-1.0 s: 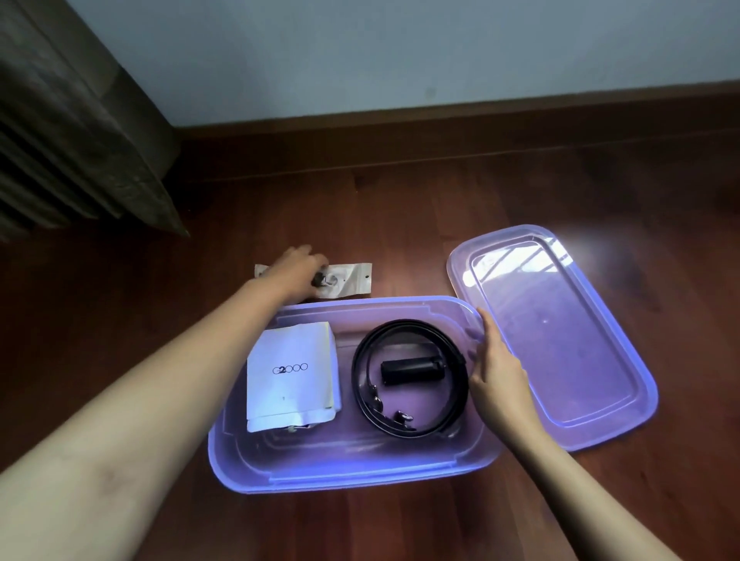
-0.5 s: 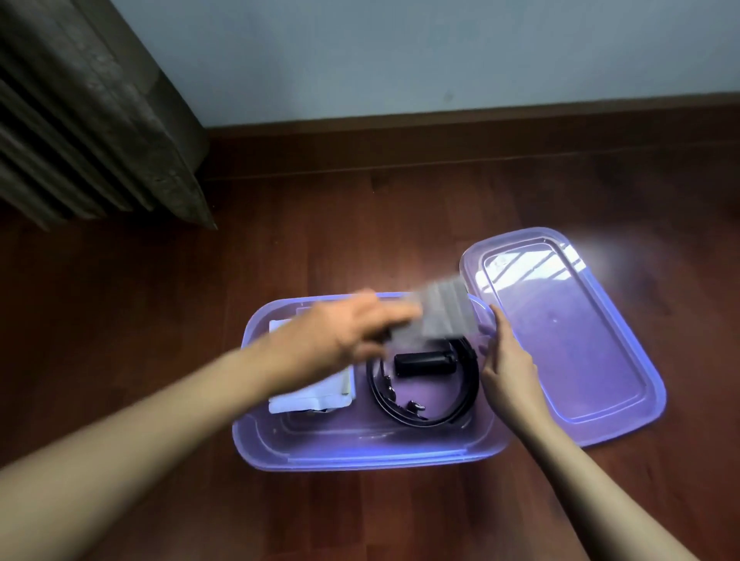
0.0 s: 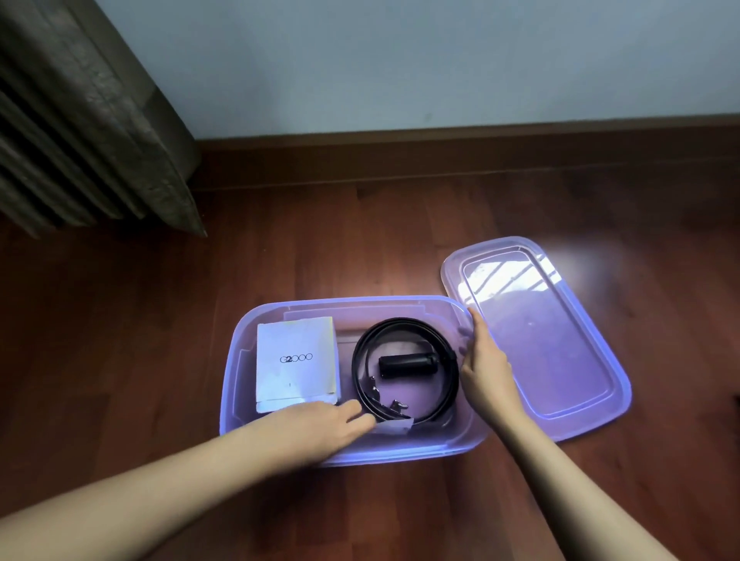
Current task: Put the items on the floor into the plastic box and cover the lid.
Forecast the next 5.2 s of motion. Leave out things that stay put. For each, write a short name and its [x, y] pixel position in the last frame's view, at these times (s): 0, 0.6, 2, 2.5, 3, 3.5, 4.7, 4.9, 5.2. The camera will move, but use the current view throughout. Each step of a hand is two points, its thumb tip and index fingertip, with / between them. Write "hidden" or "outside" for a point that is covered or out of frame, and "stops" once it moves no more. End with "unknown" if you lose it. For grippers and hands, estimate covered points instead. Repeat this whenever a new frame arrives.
translucent purple lid: [535, 333] [535, 333] [531, 331] [547, 306] [436, 272] [361, 367] [358, 373] [297, 366] [89, 371]
translucent purple plastic box: [354, 381] [354, 381] [354, 381] [354, 381] [354, 381] [354, 381] [361, 385] [304, 377] [113, 378]
left hand: [327, 427]/[367, 415] [328, 395]/[383, 390] [474, 267]/[446, 231] [492, 234]/[470, 216] [318, 248]/[298, 234] [239, 384]/[218, 397] [246, 341]/[238, 358] [178, 336]/[176, 365] outside
right hand: [460, 353]/[467, 308] [460, 352]/[467, 307] [552, 348]/[617, 338] [575, 333]/[628, 312] [481, 251]/[493, 203] [395, 330]/[396, 281] [456, 332]/[462, 341] [400, 314]/[412, 314] [201, 281]/[235, 280]

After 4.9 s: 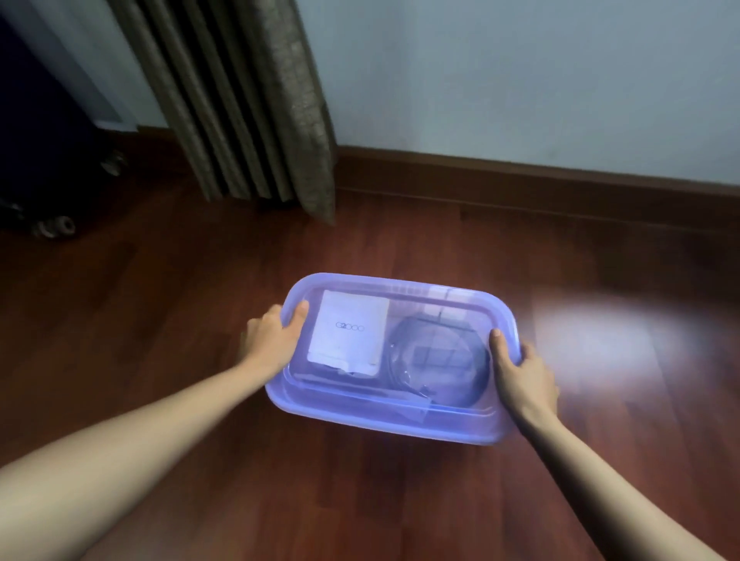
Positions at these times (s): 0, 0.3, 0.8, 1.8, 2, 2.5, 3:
translucent purple lid: [393, 350] [244, 309] [43, 230] [99, 239] [113, 218] [153, 176] [163, 170]
translucent purple plastic box: [392, 363] [245, 320] [50, 243] [110, 250] [122, 228] [156, 185] [166, 178]
left hand: [303, 300]/[292, 323] [126, 272]/[124, 304] outside [19, 267]/[26, 304] [39, 246]/[45, 276] [87, 193]/[92, 213] [95, 179]/[101, 198]
right hand: [498, 329]/[504, 334] [335, 259]/[354, 265] [138, 200]/[183, 198] [111, 258]/[149, 223] [125, 240]/[152, 196] [141, 206]/[189, 171] [147, 206]/[198, 176]

